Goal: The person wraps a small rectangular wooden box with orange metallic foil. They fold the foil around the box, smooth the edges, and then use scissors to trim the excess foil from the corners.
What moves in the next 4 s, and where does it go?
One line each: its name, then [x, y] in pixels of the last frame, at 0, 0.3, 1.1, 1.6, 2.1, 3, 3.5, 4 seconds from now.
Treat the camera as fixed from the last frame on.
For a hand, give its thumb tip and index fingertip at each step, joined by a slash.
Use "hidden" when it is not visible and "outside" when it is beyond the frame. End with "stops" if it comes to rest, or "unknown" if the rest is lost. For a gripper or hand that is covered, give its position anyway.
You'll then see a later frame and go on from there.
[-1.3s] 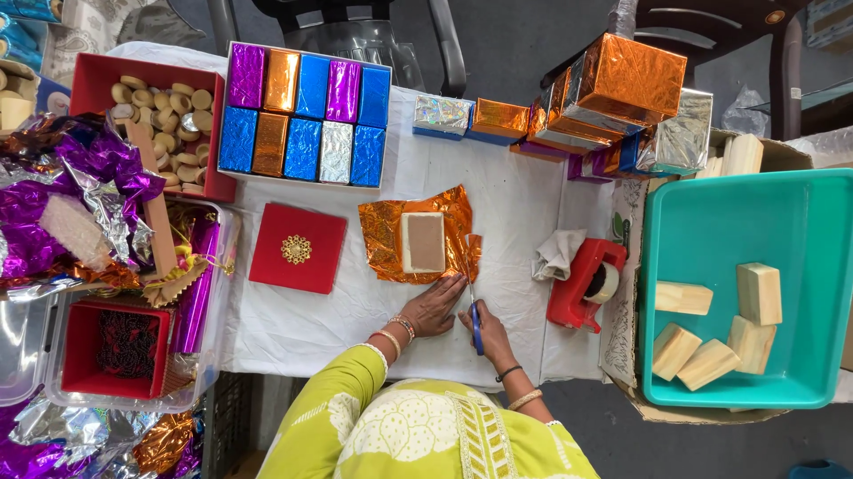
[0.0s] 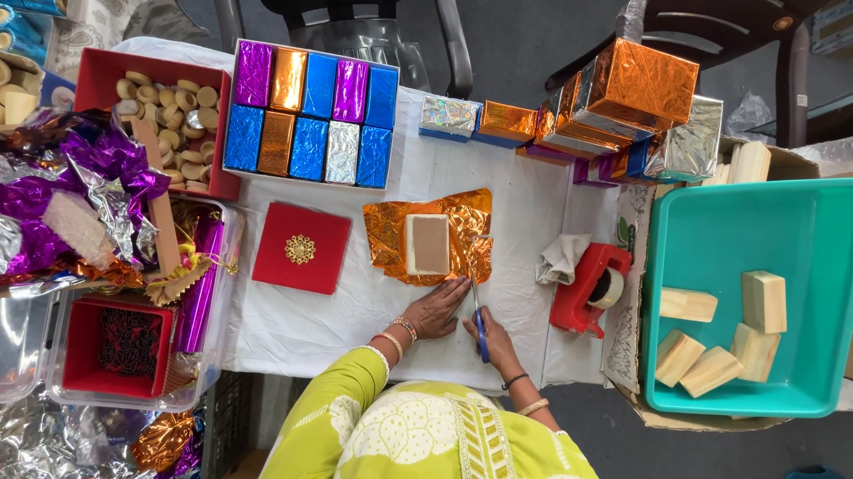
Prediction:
blue-handled scissors: [480, 323] [478, 316] [479, 317] [478, 311] [478, 306] [477, 297] [476, 293] [477, 302]
right hand: [462, 318]/[477, 325] [461, 308]/[476, 314] [460, 311]/[478, 314] [460, 306]/[480, 307] [460, 300]/[480, 299] [459, 294]/[480, 296] [459, 292]/[478, 288] [459, 299]/[479, 296]

